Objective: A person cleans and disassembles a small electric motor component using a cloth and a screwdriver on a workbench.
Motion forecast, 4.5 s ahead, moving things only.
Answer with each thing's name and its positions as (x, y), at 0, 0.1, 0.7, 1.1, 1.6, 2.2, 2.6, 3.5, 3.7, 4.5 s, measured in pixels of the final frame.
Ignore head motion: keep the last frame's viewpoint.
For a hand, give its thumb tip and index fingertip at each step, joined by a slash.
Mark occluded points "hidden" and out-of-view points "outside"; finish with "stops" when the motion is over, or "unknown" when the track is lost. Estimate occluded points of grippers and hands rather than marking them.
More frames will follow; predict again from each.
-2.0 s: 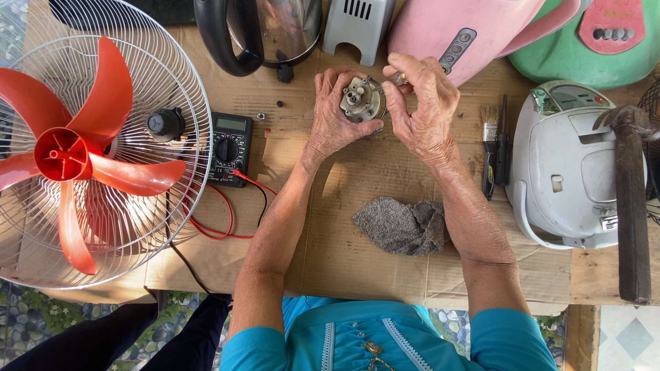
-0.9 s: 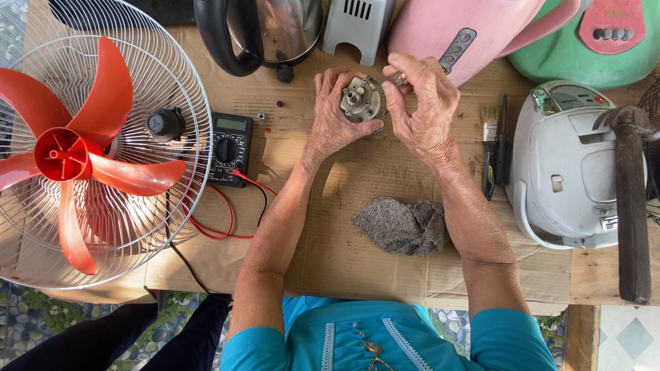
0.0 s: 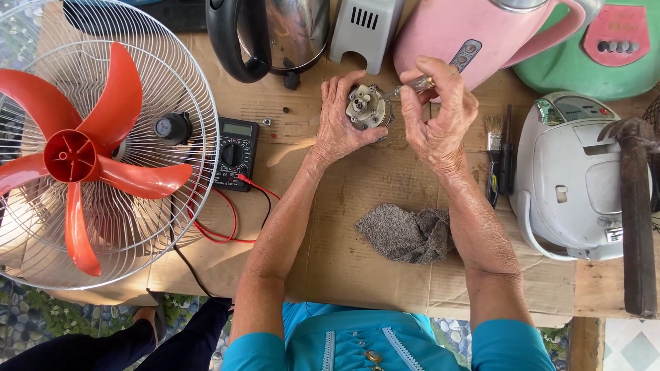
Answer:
clear-handled screwdriver: (410, 88) (406, 90) (402, 92) (408, 84) (404, 85) (411, 82) (422, 83) (415, 79) (417, 72) (421, 74)
left hand: (389, 131)/(365, 76) (389, 132)/(366, 80) (392, 127)/(366, 82) (388, 121)/(359, 77) (382, 119)/(359, 71) (385, 123)/(362, 72) (389, 126)/(362, 71) stops
right hand: (407, 81)/(420, 64) (403, 83)/(414, 65) (394, 89)/(398, 69) (401, 81)/(413, 59) (389, 92)/(418, 62) (402, 75)/(418, 54) (413, 76)/(428, 56) (411, 73)/(422, 51) (428, 81)/(429, 39) (424, 63)/(431, 47)

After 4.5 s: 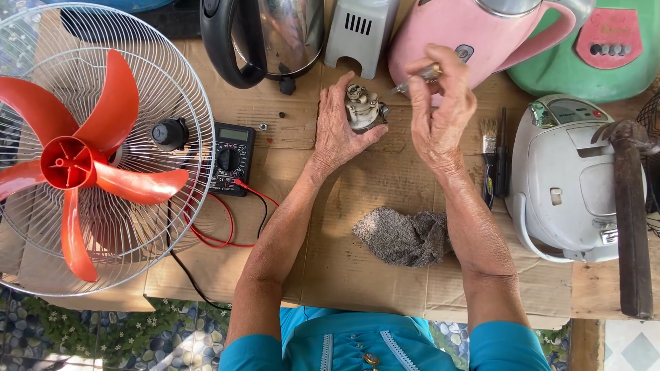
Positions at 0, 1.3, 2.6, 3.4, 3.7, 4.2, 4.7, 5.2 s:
small electric motor: (363, 109) (363, 111) (370, 106) (373, 111) (373, 117) stops
clear-handled screwdriver: (414, 80) (414, 84) (420, 77) (423, 70) (423, 71) (415, 77) (411, 80) (417, 78)
left hand: (387, 127)/(353, 74) (390, 132)/(352, 75) (388, 126)/(360, 83) (389, 135)/(369, 85) (373, 130)/(368, 81) (392, 139)/(371, 92) (395, 147)/(369, 89) (396, 143)/(366, 87)
right hand: (416, 69)/(423, 54) (417, 75)/(426, 54) (425, 64)/(431, 47) (433, 64)/(439, 47) (434, 66)/(441, 48) (421, 69)/(426, 51) stops

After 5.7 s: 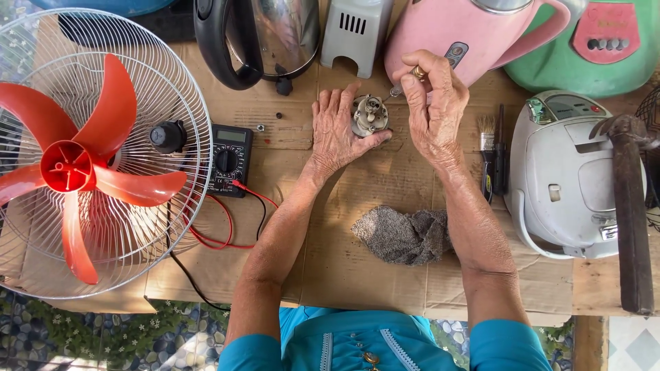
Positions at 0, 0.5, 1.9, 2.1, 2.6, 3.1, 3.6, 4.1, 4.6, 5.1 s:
clear-handled screwdriver: (405, 82) (407, 78) (399, 96) (397, 101) (403, 99) (409, 94) (407, 94) (407, 92) (415, 89) (418, 85)
left hand: (392, 137)/(358, 86) (390, 136)/(359, 87) (390, 144)/(364, 79) (390, 144)/(364, 79) (389, 149)/(365, 79) (388, 150)/(370, 83) (382, 135)/(362, 82) (383, 140)/(365, 85) (379, 132)/(368, 91) (391, 151)/(371, 90)
right hand: (409, 72)/(406, 59) (415, 67)/(418, 55) (415, 82)/(416, 70) (411, 89)/(412, 75) (412, 98)/(412, 79) (415, 90)/(419, 74) (420, 79)/(422, 65) (419, 79)/(422, 64) (425, 79)/(425, 66) (428, 79)/(432, 61)

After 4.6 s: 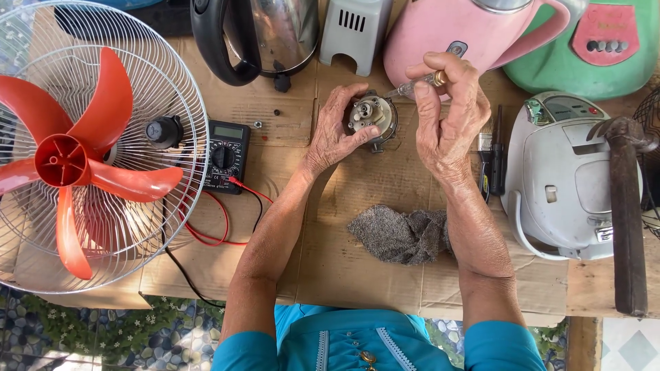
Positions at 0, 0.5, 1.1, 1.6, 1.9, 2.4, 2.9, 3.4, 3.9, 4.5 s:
clear-handled screwdriver: (414, 87) (417, 83) (417, 83) (409, 83) (412, 84) (413, 83) (423, 73) (414, 79) (422, 76) (424, 75)
left hand: (378, 130)/(367, 89) (389, 149)/(370, 87) (389, 144)/(367, 84) (383, 144)/(363, 73) (389, 141)/(363, 79) (385, 137)/(362, 79) (362, 125)/(349, 69) (374, 128)/(353, 67) (377, 126)/(359, 78) (350, 128)/(359, 73)
right hand: (424, 77)/(424, 64) (427, 76)/(431, 59) (425, 67)/(427, 56) (417, 70)/(417, 58) (425, 76)/(417, 58) (418, 76)/(423, 57) (431, 63)/(433, 48) (421, 66)/(423, 51) (431, 61)/(432, 47) (433, 57)/(439, 40)

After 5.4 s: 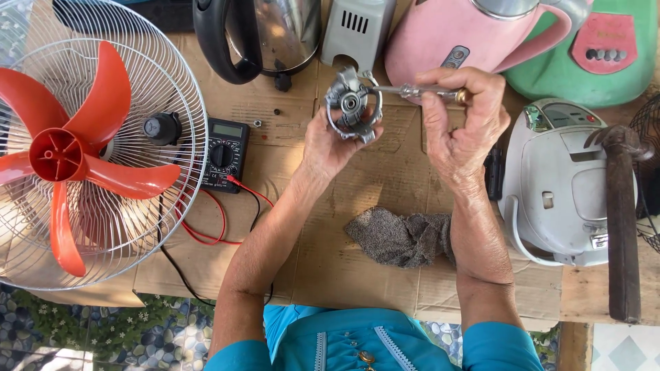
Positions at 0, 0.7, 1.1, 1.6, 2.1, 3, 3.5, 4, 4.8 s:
small electric motor: (353, 104) (335, 153) (341, 159) (342, 162) (339, 162) (338, 162) (335, 159) (325, 152) (344, 135)
clear-handled screwdriver: (417, 92) (378, 132) (378, 140) (381, 152) (377, 156) (379, 159) (377, 158) (357, 162) (406, 124)
left hand: (344, 114)/(352, 101) (326, 169)/(316, 130) (327, 179)/(333, 136) (328, 184)/(335, 137) (355, 186)/(330, 136) (355, 190)/(334, 135) (352, 184)/(330, 137) (343, 173)/(317, 130) (348, 154)/(346, 117)
right hand: (428, 86)/(446, 79) (386, 135)/(391, 129) (372, 137)/(380, 131) (381, 147)/(391, 145) (380, 157)/(387, 151) (382, 160)/(388, 158) (383, 167)/(384, 161) (364, 178)/(367, 164) (405, 141)/(406, 124)

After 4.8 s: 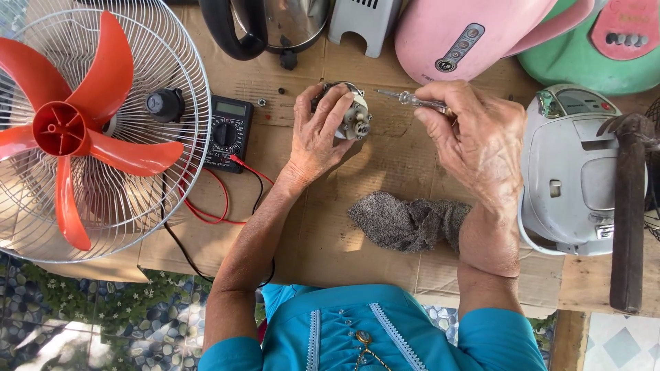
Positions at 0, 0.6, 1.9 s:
clear-handled screwdriver: (414, 100) (393, 117) (395, 128)
right hand: (412, 118)/(414, 100) (404, 128)/(410, 111) (401, 142)/(409, 122)

